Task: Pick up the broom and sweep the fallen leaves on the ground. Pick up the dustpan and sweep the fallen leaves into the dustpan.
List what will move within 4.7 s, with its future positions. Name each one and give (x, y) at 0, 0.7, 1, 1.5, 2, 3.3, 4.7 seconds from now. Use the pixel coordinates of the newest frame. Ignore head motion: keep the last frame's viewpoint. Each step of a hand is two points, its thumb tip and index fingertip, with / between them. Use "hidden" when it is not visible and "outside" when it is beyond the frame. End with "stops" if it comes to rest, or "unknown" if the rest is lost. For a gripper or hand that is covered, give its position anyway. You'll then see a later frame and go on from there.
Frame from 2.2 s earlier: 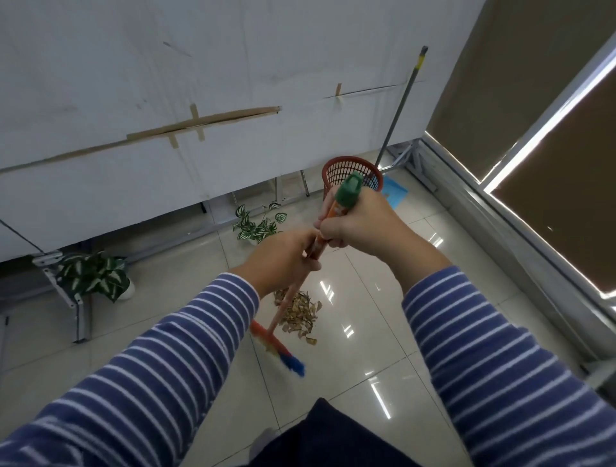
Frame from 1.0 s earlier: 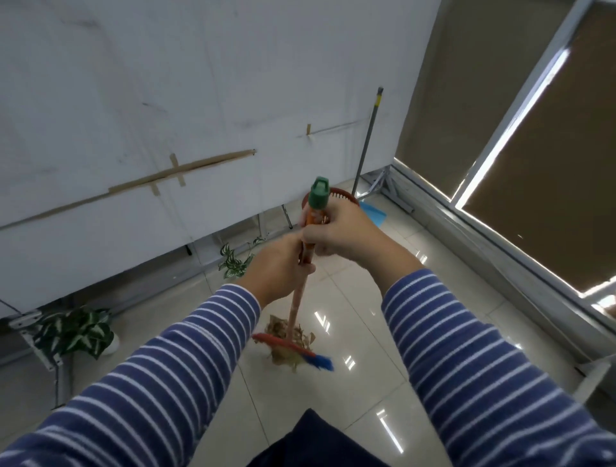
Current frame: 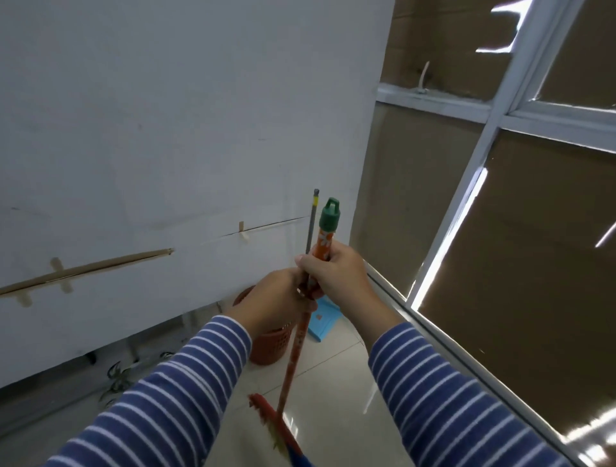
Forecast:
orange-handled broom: (300, 335) (351, 239) (354, 217) (357, 195) (356, 193) (366, 221) (325, 359)
blue long-handled dustpan: (323, 317) (323, 317) (323, 317) (323, 317) (339, 233) (354, 278) (336, 454)
left hand: (317, 299)/(320, 290) (357, 225)/(355, 226) (359, 206)/(359, 205) (337, 193)/(331, 188) (322, 200)/(316, 196) (325, 231)/(317, 229) (224, 446)/outside
right hand: (297, 255)/(308, 264) (345, 194)/(352, 206) (348, 177)/(353, 187) (347, 171)/(353, 177) (344, 170)/(350, 175) (347, 193)/(356, 200) (282, 340)/(288, 334)

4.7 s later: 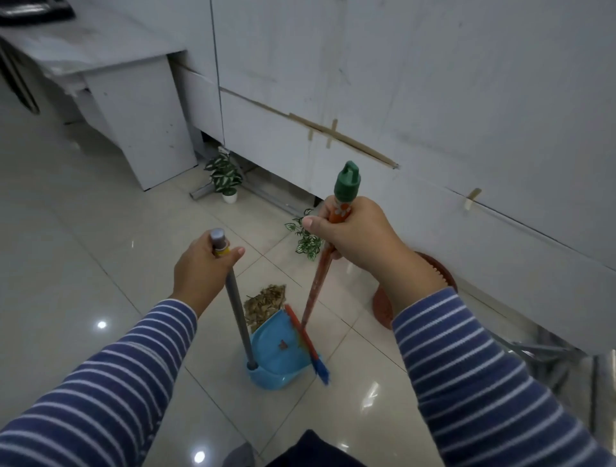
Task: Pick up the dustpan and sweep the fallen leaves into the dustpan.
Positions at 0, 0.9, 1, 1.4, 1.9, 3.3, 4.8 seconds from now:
orange-handled broom: (320, 277) (256, 242) (252, 249) (252, 252) (256, 274) (253, 304) (287, 329)
blue long-handled dustpan: (276, 351) (183, 313) (178, 314) (174, 319) (183, 324) (188, 333) (196, 358)
pile of dry leaves: (264, 305) (264, 305) (264, 305) (264, 305) (264, 305) (246, 320) (242, 330)
left hand: (242, 246)/(227, 249) (148, 229)/(135, 233) (145, 232)/(132, 238) (151, 247)/(140, 251) (160, 258)/(153, 253) (173, 252)/(165, 248) (160, 283)/(151, 281)
right hand: (302, 217)/(320, 229) (241, 221)/(258, 230) (241, 229)/(256, 238) (265, 236)/(255, 233) (267, 283)/(264, 280) (272, 314)/(281, 317) (310, 346)/(319, 348)

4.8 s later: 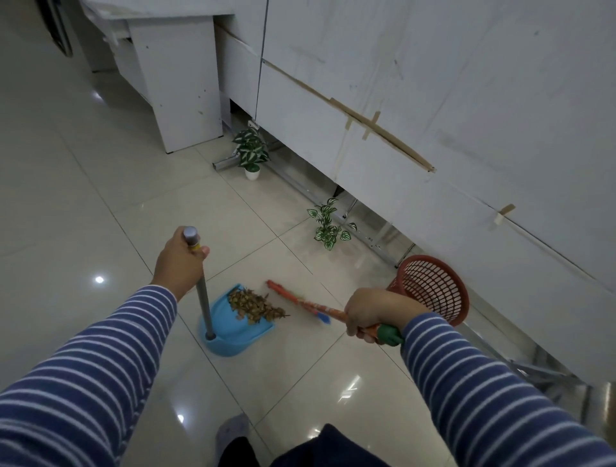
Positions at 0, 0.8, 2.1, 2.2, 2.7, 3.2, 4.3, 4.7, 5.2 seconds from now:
orange-handled broom: (327, 311) (318, 302) (309, 293) (303, 301) (297, 301) (294, 322) (275, 331) (287, 307) (267, 334)
blue long-handled dustpan: (232, 324) (232, 335) (225, 317) (227, 317) (228, 326) (230, 339) (208, 360) (205, 353) (201, 361)
pile of dry leaves: (253, 306) (234, 324) (229, 308) (229, 309) (229, 317) (231, 325) (208, 344) (209, 340) (205, 346)
left hand: (205, 246)/(198, 243) (193, 253)/(184, 249) (207, 244)/(199, 241) (209, 244)/(201, 238) (204, 254)/(195, 251) (203, 268)/(194, 268) (170, 273)/(159, 270) (173, 265)/(163, 263) (167, 272)/(158, 269)
right hand: (349, 330)/(356, 334) (343, 315)/(348, 318) (322, 311)/(326, 308) (317, 318)/(324, 316) (321, 314)/(327, 314) (321, 334)/(330, 333) (303, 342)/(309, 340) (311, 322)/(317, 319) (297, 341)/(302, 338)

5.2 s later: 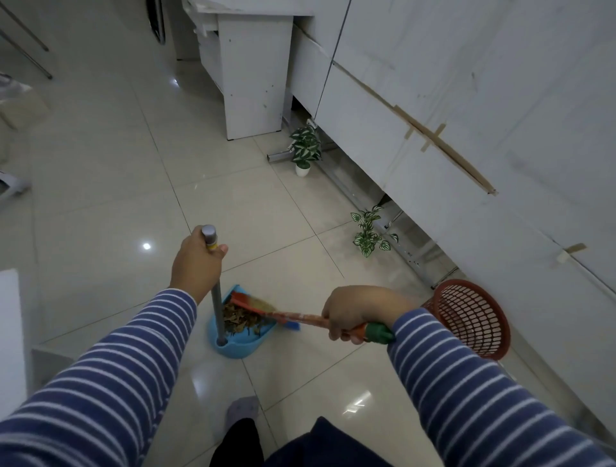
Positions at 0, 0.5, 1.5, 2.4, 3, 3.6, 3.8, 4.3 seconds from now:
orange-handled broom: (304, 319) (311, 318) (298, 306) (293, 312) (314, 309) (307, 317) (320, 301) (331, 297)
blue long-handled dustpan: (239, 330) (227, 338) (225, 333) (218, 332) (220, 332) (225, 336) (232, 333) (265, 330)
pile of dry leaves: (243, 319) (230, 326) (230, 322) (223, 321) (225, 320) (229, 326) (236, 322) (266, 321)
left hand: (223, 243)/(216, 239) (208, 250)/(200, 247) (201, 245)/(193, 241) (200, 243)/(191, 239) (198, 242)/(190, 237) (206, 242)/(198, 238) (215, 240)/(209, 236) (248, 246)/(241, 242)
right hand: (333, 332)/(337, 331) (331, 336)/(340, 335) (330, 318)/(334, 316) (320, 331)/(321, 324) (345, 326)/(350, 325) (342, 331)/(344, 330) (341, 315)/(345, 318) (362, 293)/(347, 298)

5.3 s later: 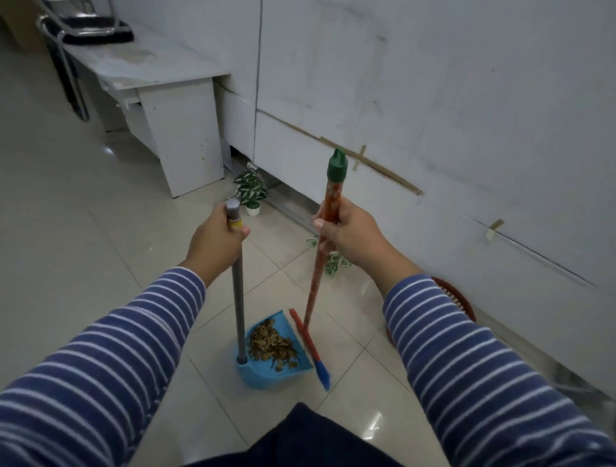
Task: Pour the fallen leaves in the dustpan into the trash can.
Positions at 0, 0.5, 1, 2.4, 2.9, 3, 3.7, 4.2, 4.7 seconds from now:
orange-handled broom: (320, 265) (447, 225) outside outside outside outside outside outside outside
blue long-handled dustpan: (269, 356) (332, 322) (422, 279) (556, 247) (556, 251) (551, 252) (544, 255) (541, 253) (535, 239)
pile of dry leaves: (271, 345) (342, 316) (433, 275) (555, 267) (414, 330) stops
left hand: (246, 225)/(239, 212) (365, 143)/(361, 127) (548, 75)/(555, 50) outside outside outside outside outside outside
right hand: (314, 219)/(315, 215) (461, 148)/(471, 144) outside outside outside outside outside outside outside

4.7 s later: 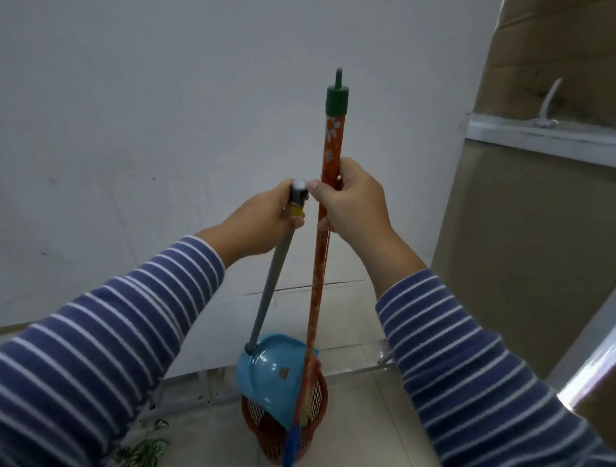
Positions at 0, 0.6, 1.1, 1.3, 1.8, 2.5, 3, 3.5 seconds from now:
orange-handled broom: (319, 274) (369, 254) (447, 245) (443, 264) (406, 277) (371, 273) (363, 274) (365, 275)
blue long-handled dustpan: (274, 376) (318, 372) (418, 334) (422, 331) (392, 317) (361, 303) (358, 297) (362, 302)
left hand: (303, 212)/(307, 195) (374, 189)/(386, 167) (423, 218)/(432, 205) (419, 242)/(424, 234) (392, 266)/(395, 261) (360, 268)/(362, 261) (362, 256)/(359, 242) (366, 253)/(362, 237)
right hand: (309, 171)/(318, 172) (375, 146)/(382, 149) (422, 195)/(428, 195) (418, 226)/(424, 224) (391, 255)/(394, 252) (363, 250)/(365, 254) (359, 249)/(358, 251) (365, 251)/(368, 253)

